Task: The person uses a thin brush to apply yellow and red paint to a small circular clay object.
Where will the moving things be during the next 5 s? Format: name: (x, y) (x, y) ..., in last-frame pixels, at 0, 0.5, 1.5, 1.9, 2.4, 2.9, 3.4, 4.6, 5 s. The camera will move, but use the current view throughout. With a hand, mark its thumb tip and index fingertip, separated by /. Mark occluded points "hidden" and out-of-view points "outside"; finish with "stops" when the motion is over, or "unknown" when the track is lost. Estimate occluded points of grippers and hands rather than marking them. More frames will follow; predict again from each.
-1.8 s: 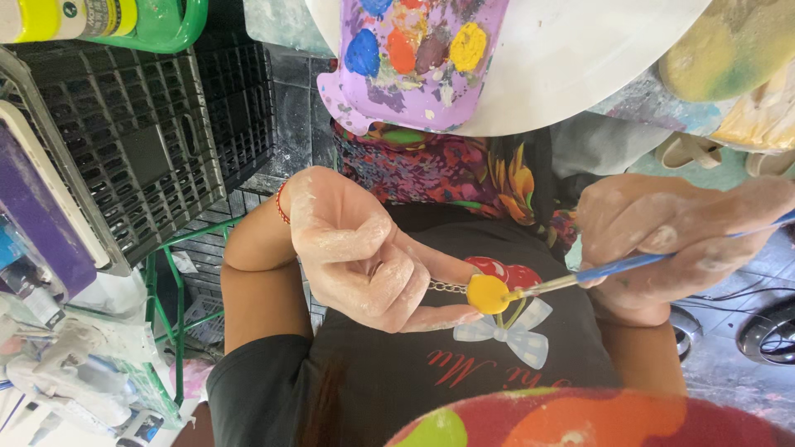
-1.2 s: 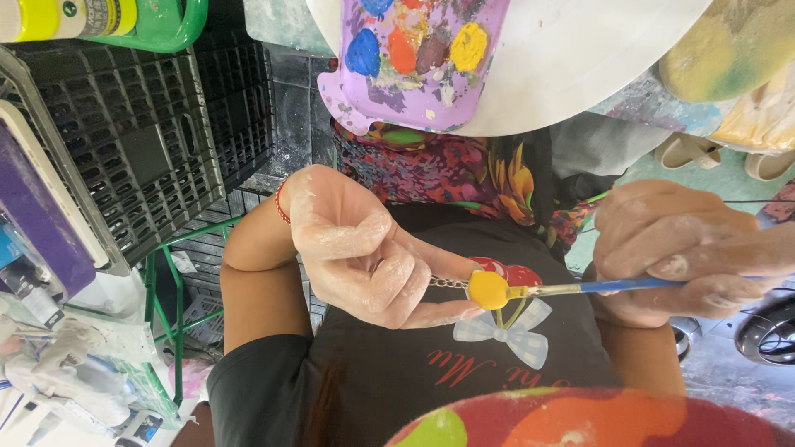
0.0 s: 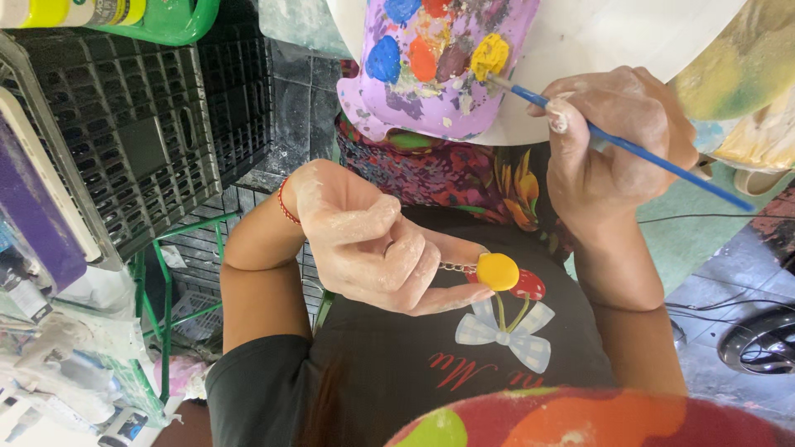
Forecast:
thin blue paintbrush: (617, 143) (637, 142) (691, 207) (649, 297) (629, 270) (622, 265) (614, 262) (619, 265) (630, 271)
round yellow clay keychain: (497, 271) (494, 282) (512, 250) (521, 251) (526, 252) (526, 248) (528, 246) (533, 245) (537, 239)
left hand: (470, 231)/(482, 273) (472, 235)/(475, 278) (470, 218)/(509, 234) (485, 227)/(518, 230) (485, 228)/(517, 226) (493, 243)/(519, 226) (494, 239)/(518, 221) (491, 229)/(526, 221) (482, 232)/(518, 228)
right hand: (556, 91)/(581, 102) (599, 99)/(618, 100) (753, 275)/(695, 190) (539, 288)/(601, 245) (506, 258)/(563, 216) (506, 263)/(565, 224) (496, 256)/(564, 223) (494, 274)/(570, 227) (535, 249)/(604, 228)

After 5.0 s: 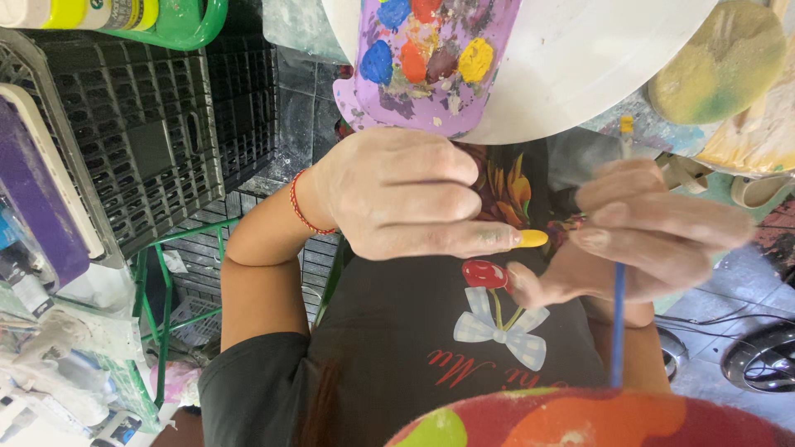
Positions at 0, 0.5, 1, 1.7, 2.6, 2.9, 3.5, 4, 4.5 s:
thin blue paintbrush: (620, 271) (699, 324) (656, 315) (652, 296) (667, 307) (650, 301) (638, 297) (647, 291) (647, 289)
round yellow clay keychain: (529, 237) (517, 246) (517, 245) (517, 238) (510, 254) stops
left hand: (476, 231)/(509, 226) (492, 220)/(507, 254) (489, 231)/(508, 251) (486, 218)/(506, 245) (493, 230)/(501, 258) (493, 229)/(503, 254) stops
right hand: (528, 250)/(594, 229) (640, 319)/(673, 310) (677, 334)/(656, 294) (698, 326)/(665, 276) (651, 323)/(666, 303) (693, 334)/(659, 293) (657, 284)/(667, 299) (651, 300)/(662, 287) (655, 291)/(691, 299)

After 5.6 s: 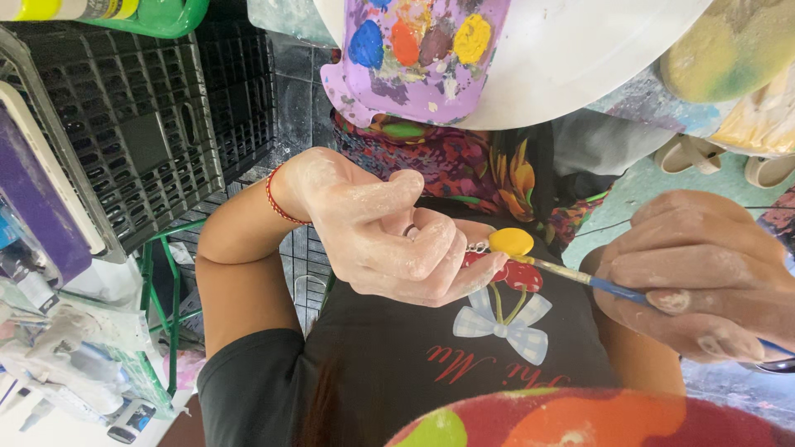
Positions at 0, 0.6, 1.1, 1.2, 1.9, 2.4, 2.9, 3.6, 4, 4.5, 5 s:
thin blue paintbrush: (640, 298) (659, 278) (636, 281) (635, 284) (630, 293) (633, 297) (635, 301) (639, 309) (632, 320) (636, 337) (624, 339)
round yellow clay keychain: (511, 242) (505, 247) (508, 261) (510, 261) (509, 260) (513, 261) stops
left hand: (490, 224)/(501, 238) (483, 224)/(498, 246) (488, 243)/(497, 261) (490, 243)/(497, 261) (485, 238)/(499, 264) (488, 238)/(500, 262) (490, 235)/(503, 261) (492, 237)/(504, 261) (493, 240)/(502, 257) (491, 239)/(503, 259) (489, 236)/(499, 255)
right hand: (592, 283)/(627, 287) (638, 307)/(628, 289) (610, 300)/(634, 286) (613, 299)/(641, 285) (613, 311)/(615, 293) (592, 297)/(636, 296) (592, 298)/(614, 294) (626, 319)/(630, 288) (692, 370)/(644, 312) (649, 378)/(646, 343) (617, 332)/(641, 327)

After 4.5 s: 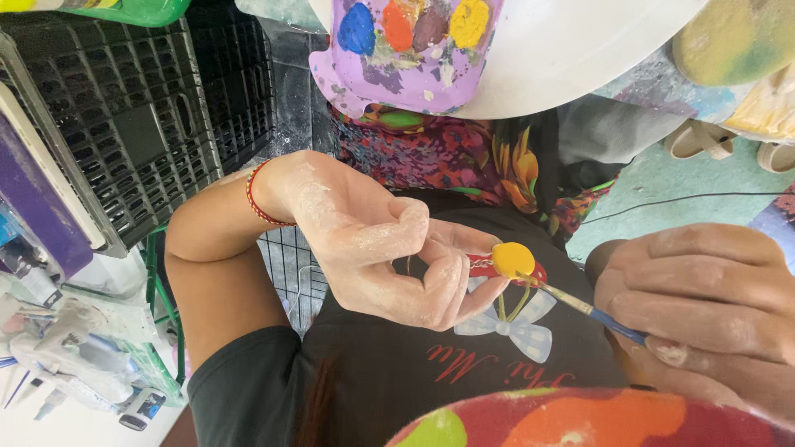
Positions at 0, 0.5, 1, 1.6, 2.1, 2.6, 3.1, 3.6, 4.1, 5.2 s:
thin blue paintbrush: (640, 338) (628, 340) (640, 338) (629, 332) (656, 313) (661, 310) (670, 307) (669, 298) (679, 296) (659, 305)
left hand: (490, 238)/(502, 260) (487, 235)/(498, 255) (487, 232)/(499, 251) (487, 230)/(499, 255) (483, 230)/(497, 254) (483, 230)/(497, 255) (487, 232)/(497, 255) (475, 226)/(490, 246) (485, 232)/(493, 252) (482, 230)/(494, 247)
right hand: (653, 381)/(650, 344) (621, 332)/(646, 327) (644, 351)/(636, 320) (639, 361)/(643, 320) (612, 315)/(626, 285) (615, 310)/(632, 285) (621, 313)/(639, 291) (607, 295)/(631, 274) (618, 299)/(635, 285) (612, 298)/(634, 268)

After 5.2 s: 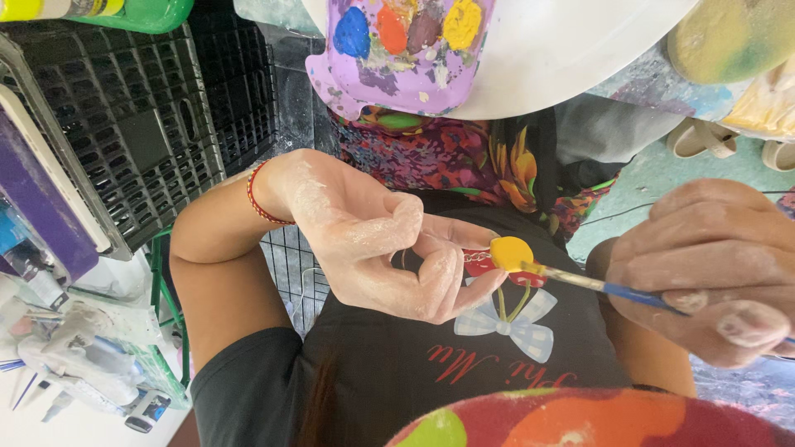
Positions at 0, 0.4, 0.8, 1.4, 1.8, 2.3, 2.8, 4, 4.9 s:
thin blue paintbrush: (660, 303) (681, 305) (652, 308) (675, 300) (669, 281) (654, 264) (653, 284) (656, 291) (689, 272)
round yellow clay keychain: (511, 253) (511, 253) (515, 244) (523, 234) (516, 240) (508, 250) (505, 254) (504, 259) (519, 253)
left hand: (480, 229)/(491, 246) (485, 228)/(496, 247) (494, 219)/(506, 244) (489, 219)/(508, 234) (494, 214)/(502, 241) (474, 217)/(491, 256) (462, 216)/(485, 263) (478, 229)/(484, 256) (487, 228)/(506, 252)
right hand: (613, 297)/(633, 265) (625, 301)/(655, 293) (627, 310)/(661, 310) (642, 298)/(641, 300) (628, 267)/(648, 268) (652, 269)/(670, 262) (650, 282)/(654, 266) (674, 299)/(679, 282) (745, 285)/(679, 267)

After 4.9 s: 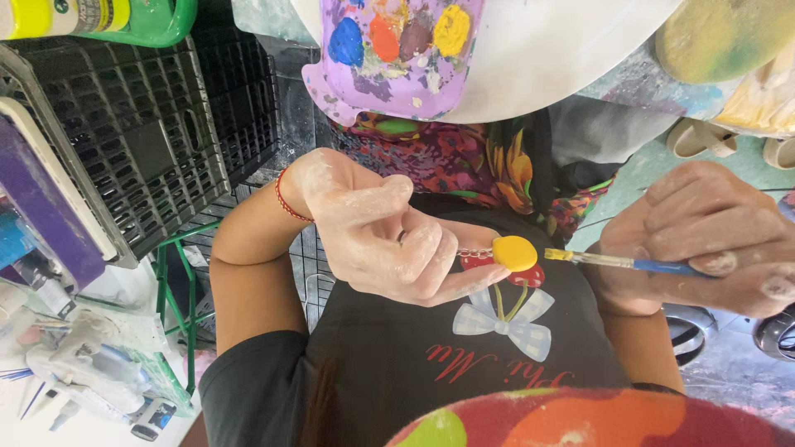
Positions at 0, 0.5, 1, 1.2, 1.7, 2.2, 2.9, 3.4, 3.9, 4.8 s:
thin blue paintbrush: (683, 269) (686, 248) (690, 238) (695, 231) (678, 261) (666, 239) (684, 212) (674, 208) (673, 157) (655, 134)
round yellow clay keychain: (514, 252) (516, 258) (519, 253) (516, 244) (519, 217) (502, 148) (507, 104) (502, 108) (395, 120) hidden
left hand: (483, 228)/(500, 251) (503, 241)/(514, 258) (482, 230)/(515, 239) (490, 232)/(508, 223) (482, 202)/(510, 194) (474, 153)/(490, 131) (481, 118)/(492, 77) (470, 117)/(485, 89) (390, 128)/(375, 107) (330, 136)/(347, 79)
right hand: (737, 281)/(674, 265) (750, 235)/(677, 238) (783, 237)/(686, 223) (788, 240)/(684, 221) (776, 301)/(681, 244) (736, 265)/(685, 216) (739, 221)/(687, 188) (653, 216)/(673, 170) (661, 151)/(682, 121) (617, 130)/(650, 92)

